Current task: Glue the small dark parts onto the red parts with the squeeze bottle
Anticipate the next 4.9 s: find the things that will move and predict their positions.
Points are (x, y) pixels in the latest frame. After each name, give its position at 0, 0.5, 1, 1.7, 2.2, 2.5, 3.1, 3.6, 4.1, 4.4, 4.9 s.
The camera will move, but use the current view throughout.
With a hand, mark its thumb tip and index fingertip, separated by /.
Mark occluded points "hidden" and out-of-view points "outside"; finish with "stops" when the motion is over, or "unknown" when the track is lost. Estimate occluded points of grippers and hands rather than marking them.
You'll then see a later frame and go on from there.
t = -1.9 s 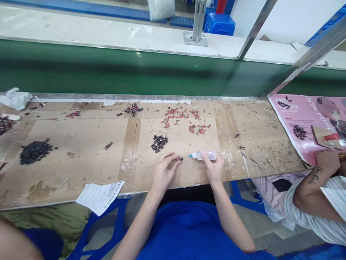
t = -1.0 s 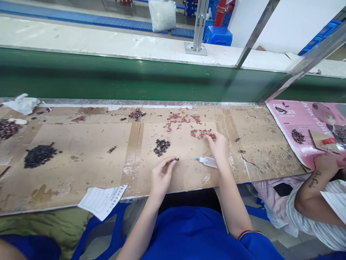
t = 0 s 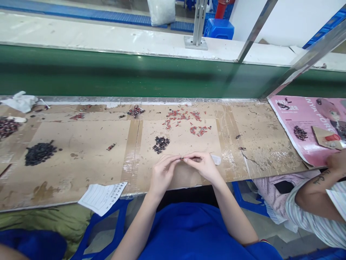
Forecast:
squeeze glue bottle with teal tip: (215, 160) (215, 160) (215, 160) (215, 160) (215, 160) (210, 157) (217, 153) (222, 157) (217, 154) (206, 158) (205, 160)
small dark part: (181, 158) (182, 158) (185, 157) (195, 157) (235, 144) (268, 148) stops
small red part: (183, 158) (185, 158) (188, 158) (198, 157) (237, 144) (269, 148) stops
small dark part: hidden hidden hidden hidden hidden hidden hidden (169, 140) (188, 163) stops
left hand: (178, 160)/(182, 159) (181, 161)/(182, 158) (185, 159)/(182, 156) (191, 162)/(188, 155) (169, 149)/(168, 145) (172, 149)/(165, 137) (170, 139)/(175, 141) (167, 142)/(171, 143) (185, 161)/(188, 163) (183, 162)/(185, 158) (184, 162)/(184, 158)
right hand: (183, 160)/(181, 159) (184, 160)/(184, 159) (186, 161)/(186, 160) (194, 161)/(194, 161) (226, 147)/(231, 141) (201, 163)/(203, 154) (217, 155)/(215, 147) (225, 153)/(220, 154) (216, 154)/(213, 156) (202, 157)/(203, 160) (202, 158)/(204, 164)

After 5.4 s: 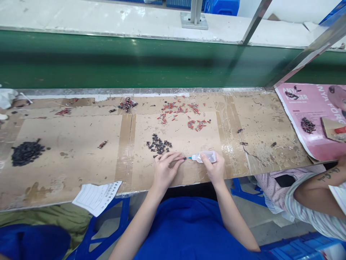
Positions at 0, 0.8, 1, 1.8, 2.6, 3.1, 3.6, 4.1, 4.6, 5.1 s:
squeeze glue bottle with teal tip: (204, 157) (206, 157) (213, 151) hidden (216, 149) (216, 149) (213, 149) (217, 147) (212, 151) (203, 152)
small dark part: (185, 158) (185, 158) (185, 158) (180, 151) (185, 155) (185, 157) (146, 127) stops
small red part: hidden hidden hidden (188, 140) (187, 153) (187, 157) (148, 127) stops
small dark part: hidden hidden hidden hidden hidden hidden hidden (156, 134) (182, 155) (183, 155)
left hand: (182, 158)/(182, 155) (182, 158)/(184, 158) (182, 159)/(183, 156) (178, 153)/(180, 152) (184, 157)/(185, 155) (185, 160)/(185, 158) (145, 129)/(146, 129) (153, 131)/(156, 134) (178, 155)/(183, 155) (179, 155)/(181, 152)
right hand: (202, 154)/(205, 161) (204, 154)/(205, 159) (212, 150)/(216, 145) (189, 138)/(188, 138) (187, 155)/(188, 153) (186, 158)/(187, 156) (209, 153)/(209, 140) (219, 148)/(216, 140) (210, 147)/(210, 152) (198, 150)/(198, 152)

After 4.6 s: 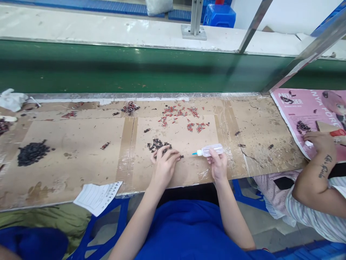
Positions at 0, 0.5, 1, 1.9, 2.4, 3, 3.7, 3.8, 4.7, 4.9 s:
squeeze glue bottle with teal tip: (210, 151) (201, 152) (200, 151) (202, 150) (200, 148) stops
small dark part: (182, 157) (182, 157) (183, 157) (182, 156) (177, 157) (180, 154) (182, 157) (183, 158) (159, 140) (145, 134)
small red part: hidden hidden hidden hidden (202, 127) (188, 152) (184, 156) (185, 156) (160, 140) (146, 133)
left hand: (178, 156)/(182, 157) (178, 157)/(180, 154) (179, 157)/(180, 155) (178, 157)/(181, 153) (174, 159)/(178, 158) (178, 158)/(180, 156) (183, 161)/(184, 160) (184, 162)/(185, 160) (164, 147)/(166, 147) (145, 135)/(146, 136)
right hand: (209, 148)/(208, 153) (197, 151)/(197, 154) (198, 151)/(197, 154) (198, 149)/(202, 144) (202, 127)/(202, 128) (189, 149)/(189, 150) (184, 157)/(185, 157) (184, 157)/(185, 157) (193, 154)/(193, 147) (201, 152)/(198, 143)

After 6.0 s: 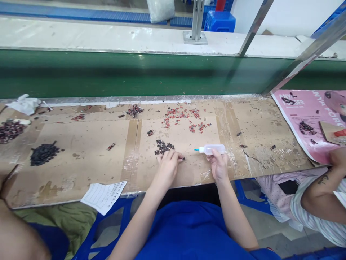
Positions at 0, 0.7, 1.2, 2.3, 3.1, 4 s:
squeeze glue bottle with teal tip: (212, 149) (205, 153) (205, 153) (213, 142) (220, 142) (220, 142)
small red part: hidden hidden hidden hidden (190, 146) (187, 154)
left hand: (177, 158)/(180, 160) (184, 159)/(184, 156) (185, 159)/(184, 158) (181, 158)/(185, 157) (181, 155)/(183, 155) (185, 158)/(186, 157)
right hand: (211, 148)/(210, 150) (203, 152)/(203, 155) (203, 151)/(203, 154) (214, 137)/(219, 133) (190, 147)/(189, 146) (186, 157)/(186, 154)

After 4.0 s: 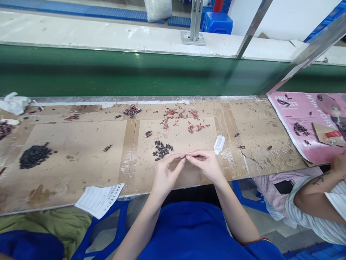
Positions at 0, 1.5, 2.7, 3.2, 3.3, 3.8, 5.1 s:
squeeze glue bottle with teal tip: (219, 144) (224, 147) (200, 153) (200, 152) (201, 152) (200, 152) (209, 151)
small dark part: (185, 157) hidden (148, 137) stops
small red part: (187, 155) hidden (150, 136) stops
small dark part: hidden (159, 143) (182, 157) (182, 158) (183, 158) (182, 158) (181, 154)
left hand: (184, 160)/(185, 159) (160, 141)/(160, 142) (180, 159)/(181, 158) (180, 159)/(181, 159) (180, 159)/(181, 159) (180, 158)/(181, 159) (177, 156)/(181, 155)
right hand: (186, 159)/(186, 156) (219, 144)/(222, 144) (196, 150)/(198, 155) (197, 150)/(198, 155) (198, 149)/(200, 155) (196, 150)/(198, 155) (191, 148)/(187, 148)

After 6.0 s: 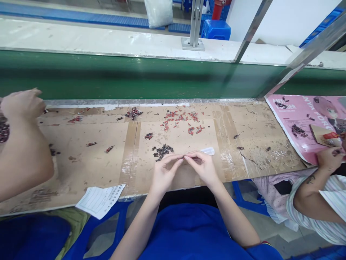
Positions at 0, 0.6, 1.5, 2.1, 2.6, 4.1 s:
squeeze glue bottle with teal tip: (208, 152) (203, 153) (216, 153) (205, 158) (202, 158) (207, 154)
small dark part: (183, 157) (151, 140) (145, 141) stops
small red part: (184, 156) (153, 140) (146, 140) stops
small dark part: hidden hidden (165, 152) (185, 161) (185, 162) (179, 163)
left hand: (182, 160)/(184, 158) (154, 143)/(154, 142) (163, 152)/(166, 153) (182, 162)/(183, 161) (182, 161)/(184, 161) (175, 163)/(180, 164)
right hand: (185, 158)/(183, 159) (196, 159)/(198, 147) (217, 150)/(215, 150) (202, 155)/(207, 161) (199, 156)/(205, 161) (206, 146)/(209, 145)

